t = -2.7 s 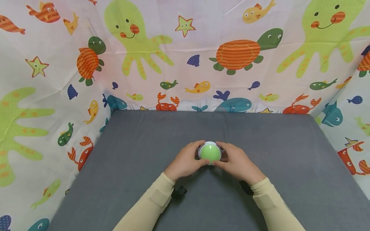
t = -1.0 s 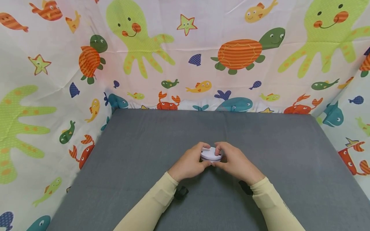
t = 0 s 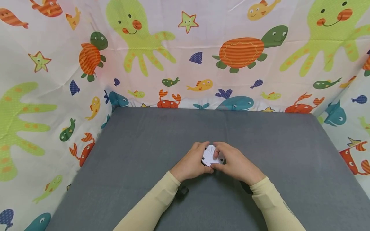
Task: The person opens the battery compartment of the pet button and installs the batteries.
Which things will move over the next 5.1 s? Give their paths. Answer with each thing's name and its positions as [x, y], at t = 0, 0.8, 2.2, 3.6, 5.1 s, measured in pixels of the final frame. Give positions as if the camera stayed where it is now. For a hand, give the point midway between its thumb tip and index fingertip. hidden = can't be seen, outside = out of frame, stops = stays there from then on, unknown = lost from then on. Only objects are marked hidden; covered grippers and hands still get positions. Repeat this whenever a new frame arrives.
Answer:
red and black battery: hidden hidden hidden [238, 154] [232, 150]
white battery cover: [212, 160] [209, 161] [210, 160] [247, 163] hidden
right hand: [215, 162] [212, 161] [212, 161] [250, 167] [232, 151]

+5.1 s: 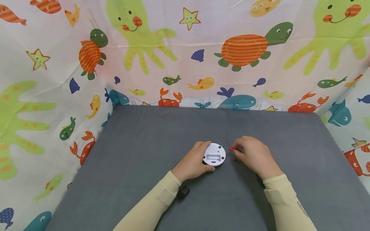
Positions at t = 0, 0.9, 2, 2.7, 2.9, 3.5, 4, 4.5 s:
red and black battery: [234, 150] [211, 156] stops
right hand: [234, 151] [214, 157] [222, 156] [221, 155] [222, 155] [226, 151] [240, 158] [238, 159]

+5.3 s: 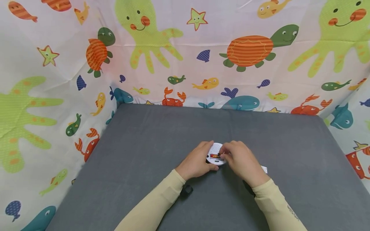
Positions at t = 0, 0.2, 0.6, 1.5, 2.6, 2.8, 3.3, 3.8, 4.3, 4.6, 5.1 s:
red and black battery: [220, 155] [213, 156] [213, 158] [217, 157] hidden hidden [217, 158] stops
white battery cover: [264, 169] [264, 169] [264, 169] [264, 169] [264, 169] [264, 169] [262, 169] [260, 168] [258, 167] [252, 164] [227, 156]
right hand: [223, 155] [216, 156] [214, 158] [215, 147] [218, 147] [218, 147] [240, 153] [255, 168] [259, 171] [253, 169] [230, 159]

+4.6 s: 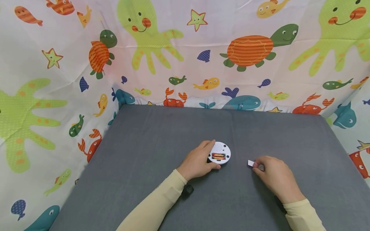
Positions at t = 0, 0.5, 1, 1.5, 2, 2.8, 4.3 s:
white battery cover: [253, 164] [227, 155] [218, 156] [217, 157] [219, 159] [219, 159] hidden
right hand: [255, 168] [231, 158] [222, 161] [221, 161] [223, 155] [224, 151] [228, 146]

